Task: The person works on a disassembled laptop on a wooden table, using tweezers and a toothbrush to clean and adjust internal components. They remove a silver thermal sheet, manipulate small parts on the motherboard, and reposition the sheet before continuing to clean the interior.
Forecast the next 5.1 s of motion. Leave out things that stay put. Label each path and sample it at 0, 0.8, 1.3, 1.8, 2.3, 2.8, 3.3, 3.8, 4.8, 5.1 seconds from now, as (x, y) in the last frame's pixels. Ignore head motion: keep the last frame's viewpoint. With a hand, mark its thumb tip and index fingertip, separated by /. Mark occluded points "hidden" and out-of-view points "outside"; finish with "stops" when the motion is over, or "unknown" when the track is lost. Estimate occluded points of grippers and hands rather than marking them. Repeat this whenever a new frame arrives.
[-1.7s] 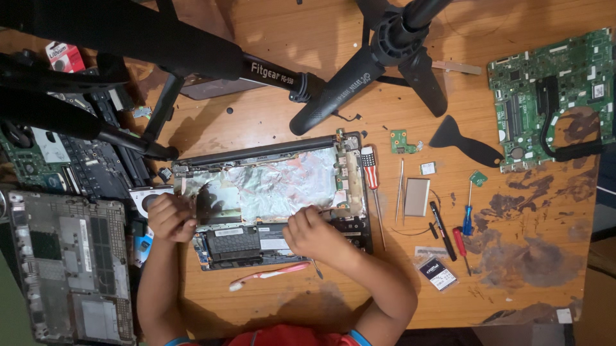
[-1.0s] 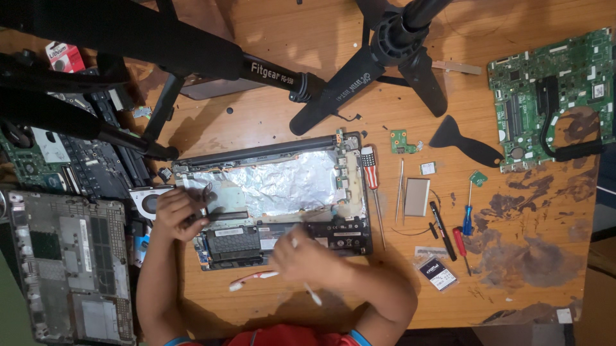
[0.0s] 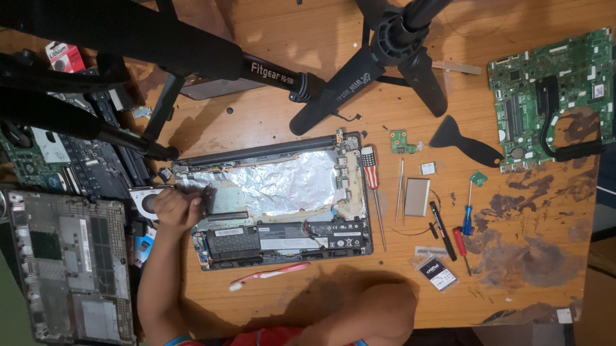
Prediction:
thin metal pry tool: (262, 301) (274, 258) (291, 238) (287, 239) (287, 236) (285, 222) (287, 225) (292, 225) (291, 252) (285, 257)
left hand: (196, 193)/(195, 197) (188, 187)/(191, 185) (198, 187)/(194, 185) (210, 192)/(207, 189) (210, 192)/(207, 188) (241, 221)/(237, 205) (256, 209)/(255, 199) (243, 194)/(246, 190) (247, 197)/(252, 190) (250, 199)/(253, 191)
right hand: (279, 314)/(284, 309) (256, 249)/(259, 246) (267, 216)/(264, 217) (275, 223)/(268, 216) (274, 217)/(270, 212) (275, 213)/(279, 212) (268, 216)/(273, 211) (273, 204)/(279, 207) (275, 227)/(278, 230) (273, 230)/(279, 229)

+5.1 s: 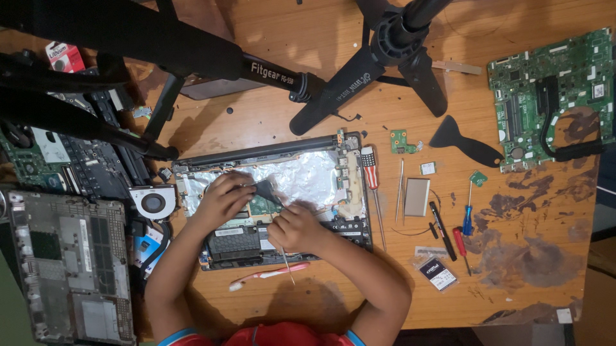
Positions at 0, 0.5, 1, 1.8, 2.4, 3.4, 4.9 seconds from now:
left hand: (251, 199)/(253, 190) (256, 204)/(252, 191) (253, 198)/(252, 190) (251, 197)/(252, 191) (238, 197)/(252, 190) (241, 196)/(252, 190) (249, 197)/(252, 191)

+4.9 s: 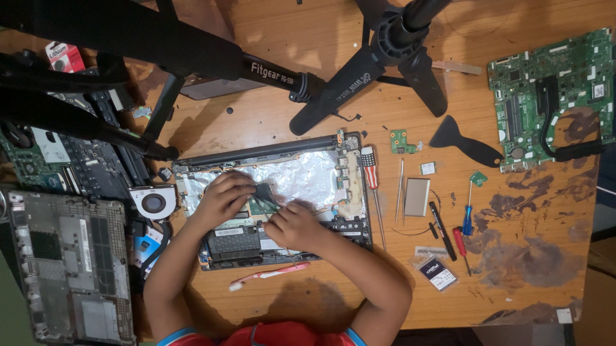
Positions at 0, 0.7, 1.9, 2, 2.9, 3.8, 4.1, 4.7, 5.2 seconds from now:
thin metal pry tool: (286, 250) (290, 251) (292, 238) (294, 240) (295, 261) (290, 239) (290, 239) (289, 237) (282, 259)
left hand: (249, 197)/(252, 191) (246, 196)/(252, 191) (242, 195)/(242, 196) (240, 195)/(241, 197) (252, 204)/(252, 192) (257, 210)/(256, 192) (254, 214)/(254, 193) (169, 190)/(172, 182) (169, 183)/(168, 176)
right hand: (267, 224)/(274, 226) (270, 226)/(278, 227) (266, 227)/(270, 214) (263, 235)/(266, 211) (259, 250)/(266, 232) (271, 213)/(266, 206) (273, 212)/(266, 202) (277, 211)/(267, 199) (255, 238)/(251, 229)

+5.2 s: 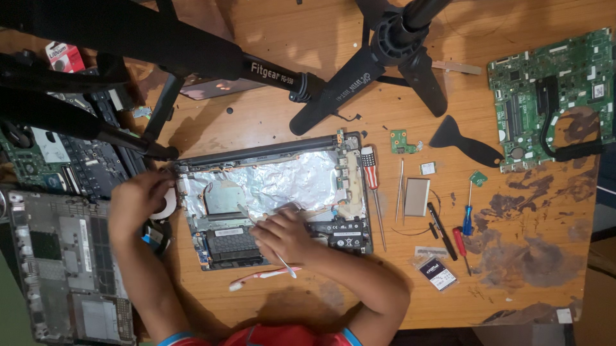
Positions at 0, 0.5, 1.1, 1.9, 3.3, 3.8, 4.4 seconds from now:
thin metal pry tool: (281, 259) (272, 262) (212, 235) (216, 241) hidden hidden (280, 154)
left hand: (168, 183)/(168, 176) (181, 181)/(178, 166) (179, 183)/(178, 174) (179, 183)/(178, 174) (173, 176)/(174, 173) (173, 174)/(173, 173) (212, 191)/(187, 176)
right hand: (254, 238)/(251, 229) (246, 249)/(244, 239) (221, 258)/(208, 243) (226, 273)/(220, 248) (214, 251)/(210, 228) (213, 247)/(207, 225) (294, 216)/(288, 184)

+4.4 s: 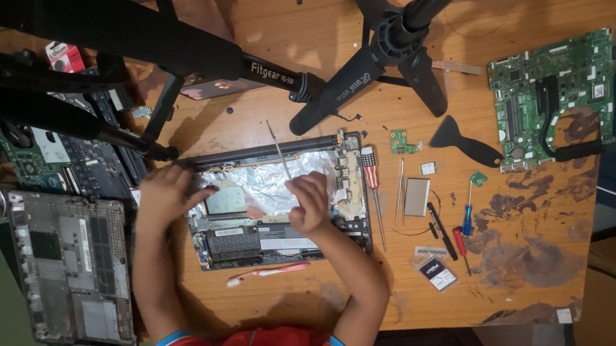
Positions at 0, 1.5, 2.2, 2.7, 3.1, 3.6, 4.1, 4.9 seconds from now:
thin metal pry tool: (280, 154) (264, 292) (245, 213) (262, 186) (269, 186) (283, 174) (290, 175) (290, 175)
left hand: (212, 191)/(187, 176) (210, 226)/(206, 216) (196, 208)/(204, 197) (207, 219)/(215, 204) (203, 219)/(209, 212) (204, 218)/(210, 210) (204, 216)/(209, 208) (200, 212)/(201, 204)
right hand: (294, 216)/(288, 183) (291, 331)/(281, 301) (248, 251)/(256, 235) (280, 205)/(279, 202) (282, 192)/(283, 189) (298, 183)/(298, 179) (265, 207)/(267, 203) (204, 211)/(210, 210)

